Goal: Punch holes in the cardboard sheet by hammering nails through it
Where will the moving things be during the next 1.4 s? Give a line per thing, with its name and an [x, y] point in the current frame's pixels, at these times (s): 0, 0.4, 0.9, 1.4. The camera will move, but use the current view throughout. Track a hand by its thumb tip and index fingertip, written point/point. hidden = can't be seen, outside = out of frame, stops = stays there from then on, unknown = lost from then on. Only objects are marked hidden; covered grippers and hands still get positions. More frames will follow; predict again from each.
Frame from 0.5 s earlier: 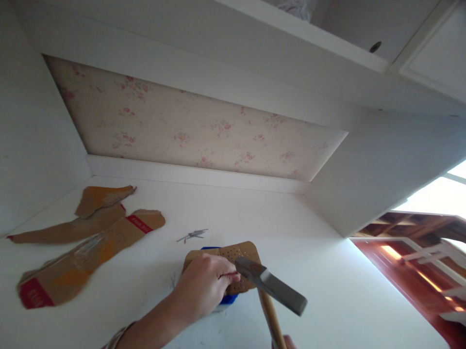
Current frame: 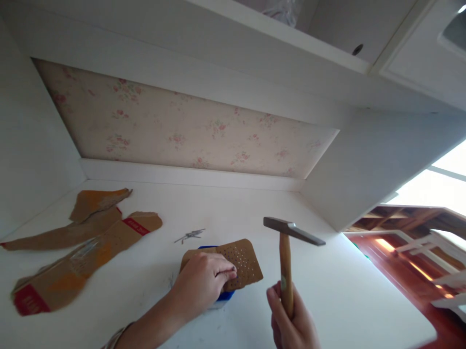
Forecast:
hammer with wooden handle: [286, 269] [272, 266] [276, 270] [272, 276]
right hand: [268, 289]/[272, 304] [256, 254]/[262, 263] [260, 252]/[267, 260] [257, 256]/[263, 266]

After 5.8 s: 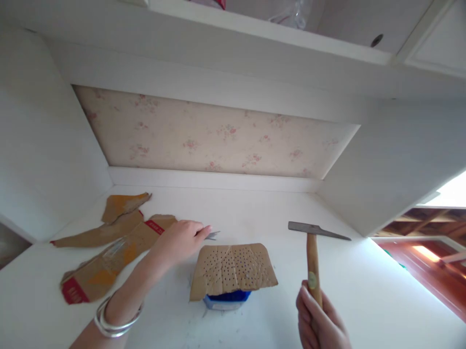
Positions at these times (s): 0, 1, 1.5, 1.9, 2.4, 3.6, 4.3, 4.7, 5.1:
hammer with wooden handle: [314, 276] [301, 287] [301, 288] [301, 288] [302, 288] [302, 291] stops
thin steel nail: hidden [200, 231] [213, 217] [247, 256] [241, 263] [252, 261] [257, 267] stops
left hand: [210, 228]/[200, 247] [187, 229]/[191, 233] [205, 220]/[206, 221] [237, 248]/[239, 255] [241, 251]/[248, 251] [250, 261]/[259, 257] [253, 266]/[263, 264] stops
right hand: [298, 285]/[299, 291] [292, 280]/[293, 296] stops

